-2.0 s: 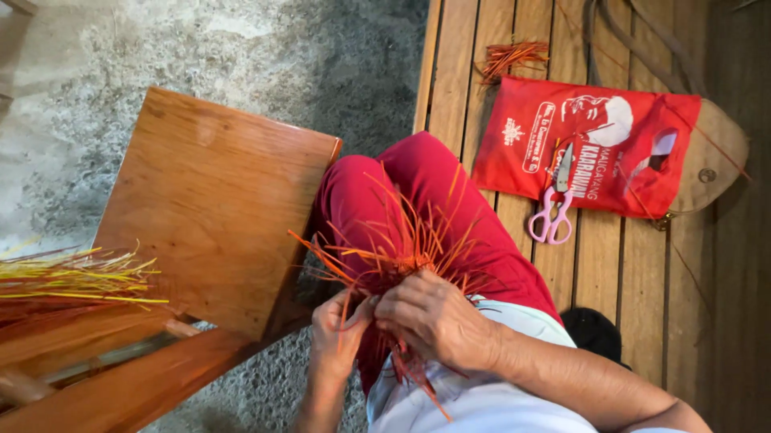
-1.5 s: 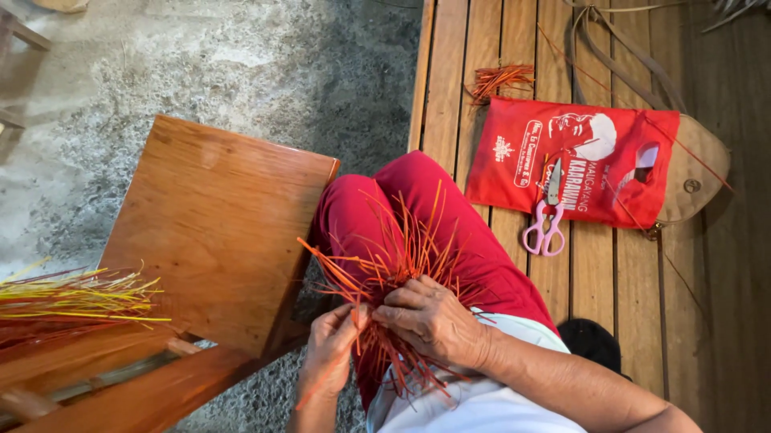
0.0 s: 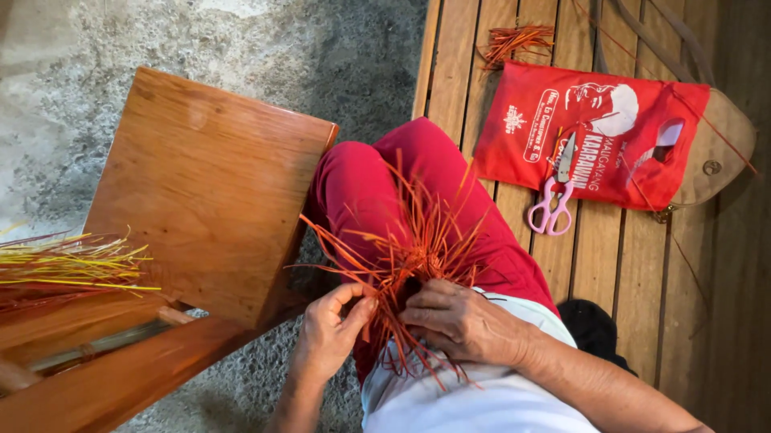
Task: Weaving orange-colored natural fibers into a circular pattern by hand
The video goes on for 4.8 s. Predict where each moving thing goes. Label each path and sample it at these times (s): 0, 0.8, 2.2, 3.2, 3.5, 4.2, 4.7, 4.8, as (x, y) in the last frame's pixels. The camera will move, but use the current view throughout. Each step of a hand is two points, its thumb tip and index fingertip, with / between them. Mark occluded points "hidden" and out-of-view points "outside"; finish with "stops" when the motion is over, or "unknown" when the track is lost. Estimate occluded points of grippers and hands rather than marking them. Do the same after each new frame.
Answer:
left hand: (371, 301)/(373, 297) (375, 301)/(375, 298) (371, 301)/(372, 296) (386, 300)/(386, 296) (373, 298)/(380, 290) (385, 299)/(391, 294) (389, 298)/(388, 299) (390, 300)/(390, 304)
right hand: (413, 331)/(400, 316) (398, 331)/(398, 323) (396, 283)/(395, 280) (409, 286)/(413, 280) (407, 295)/(404, 282) (413, 289)/(415, 284) (420, 298)/(401, 285) (419, 299)/(402, 284)

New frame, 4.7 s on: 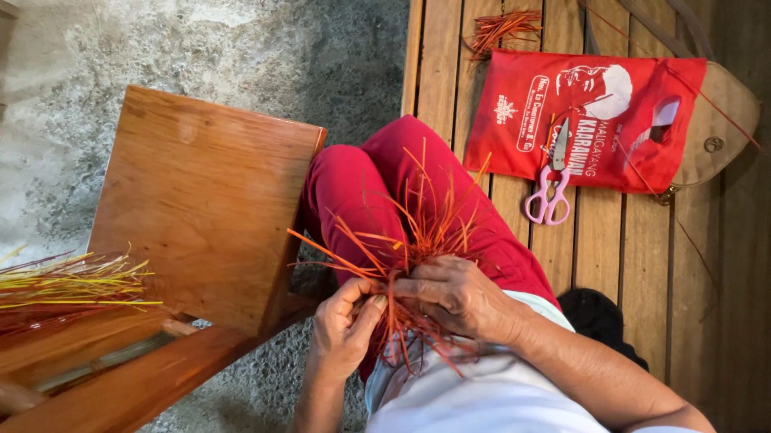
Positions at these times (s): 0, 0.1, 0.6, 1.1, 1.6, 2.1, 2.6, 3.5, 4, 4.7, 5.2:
left hand: (381, 300)/(381, 301) (382, 302)/(383, 306) (381, 301)/(386, 305) (386, 304)/(385, 313) (386, 307)/(394, 306) (384, 304)/(389, 305) (387, 305)/(392, 299) (389, 305)/(397, 300) (385, 301)/(387, 301) (378, 302)/(380, 295) (380, 304)/(381, 300)
right hand: (409, 300)/(388, 287) (408, 300)/(391, 286) (409, 300)/(393, 285) (409, 306)/(398, 293) (407, 304)/(396, 295) (408, 306)/(396, 295) (408, 307)/(395, 296) (418, 301)/(398, 297) (408, 307)/(397, 298) (398, 309)/(386, 289) (416, 324)/(387, 311)

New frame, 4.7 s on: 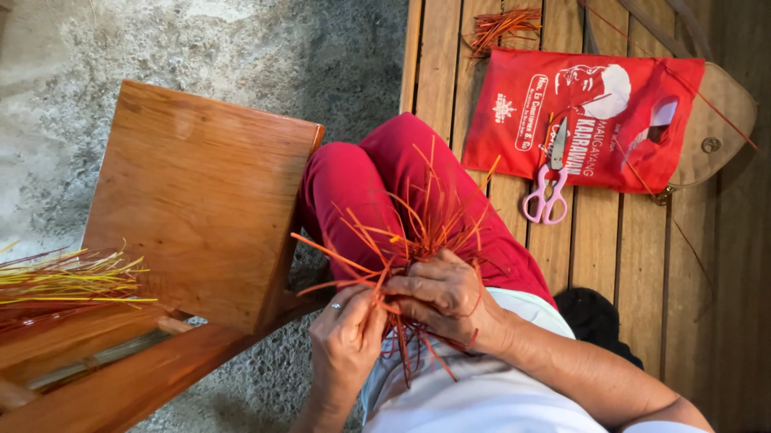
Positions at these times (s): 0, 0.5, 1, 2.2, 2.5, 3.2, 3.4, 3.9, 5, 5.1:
left hand: (376, 300)/(378, 293) (377, 302)/(378, 298) (384, 300)/(385, 288) (372, 294)/(372, 293) (364, 295)/(368, 290) (367, 291)/(369, 288) (373, 297)/(369, 301) (367, 290)/(367, 289) stops
right hand: (396, 307)/(384, 287) (414, 322)/(385, 309) (403, 296)/(381, 280) (386, 290)/(380, 286) (392, 311)/(382, 307) (393, 290)/(371, 280) (379, 286)/(364, 277) (389, 293)/(374, 276) (386, 344)/(400, 344) (383, 352)/(399, 352)

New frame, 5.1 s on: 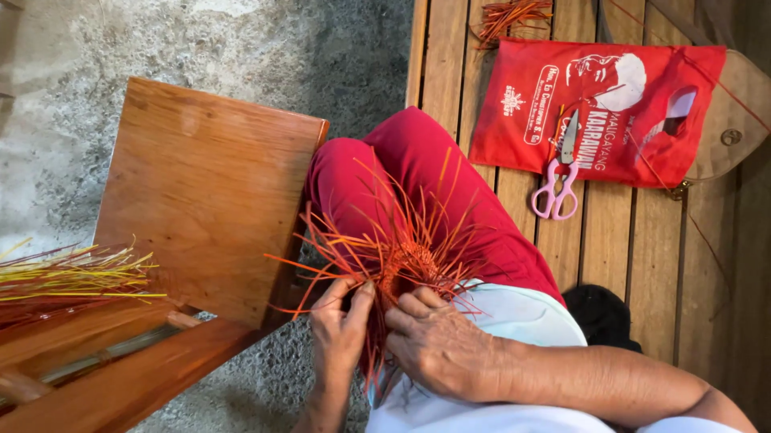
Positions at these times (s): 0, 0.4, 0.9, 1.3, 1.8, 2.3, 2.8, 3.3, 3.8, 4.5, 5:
orange woven fiber piece: (401, 279) (394, 282) (392, 233) (407, 232) (406, 234) (411, 233) stops
left hand: (367, 287)/(370, 287) (368, 288)/(369, 271) (362, 252)/(362, 242) (384, 250)/(379, 242) (379, 253)/(380, 245) (383, 252)/(384, 249) (384, 255)/(384, 249) (392, 251)/(387, 249) (392, 249)/(384, 249) (399, 257)/(387, 250) (392, 258)/(389, 247)
right hand: (386, 352)/(402, 351) (389, 299)/(380, 288) (410, 277)/(392, 257) (399, 240)/(398, 227) (396, 248)/(397, 238) (450, 214)/(457, 204) (395, 245)/(392, 239) (402, 258)/(397, 249) (409, 264)/(399, 263) (418, 240)/(410, 247) (412, 257)/(411, 258)

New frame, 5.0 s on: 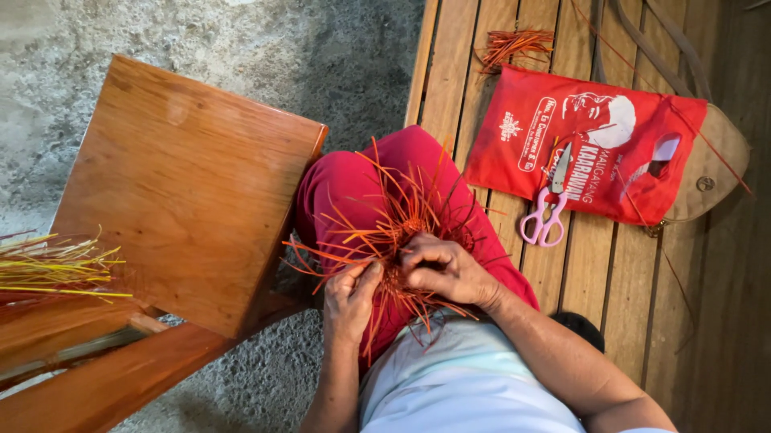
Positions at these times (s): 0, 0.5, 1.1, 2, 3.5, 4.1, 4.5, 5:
right hand: (407, 275)/(405, 275) (394, 274)/(389, 262) (397, 275)/(392, 271) (403, 268)/(399, 268) (405, 289)/(392, 290) (403, 269)/(397, 270) (394, 278)/(397, 271) (390, 263)/(385, 258)

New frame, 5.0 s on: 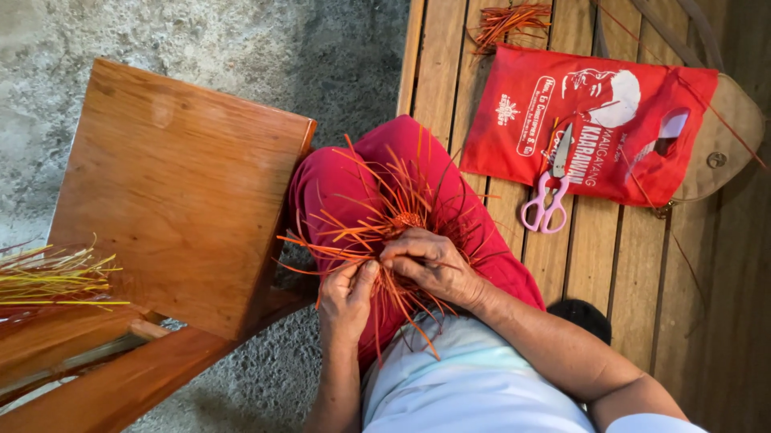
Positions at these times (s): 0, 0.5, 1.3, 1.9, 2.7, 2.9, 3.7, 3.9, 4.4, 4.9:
right hand: (385, 261)/(380, 256) (389, 274)/(384, 259) (394, 259)/(391, 256) (402, 269)/(387, 264) (402, 277)/(390, 274) (392, 269)/(385, 252) (403, 280)/(392, 279) (406, 277)/(395, 278) (406, 263)/(403, 261) (405, 267)/(402, 265)

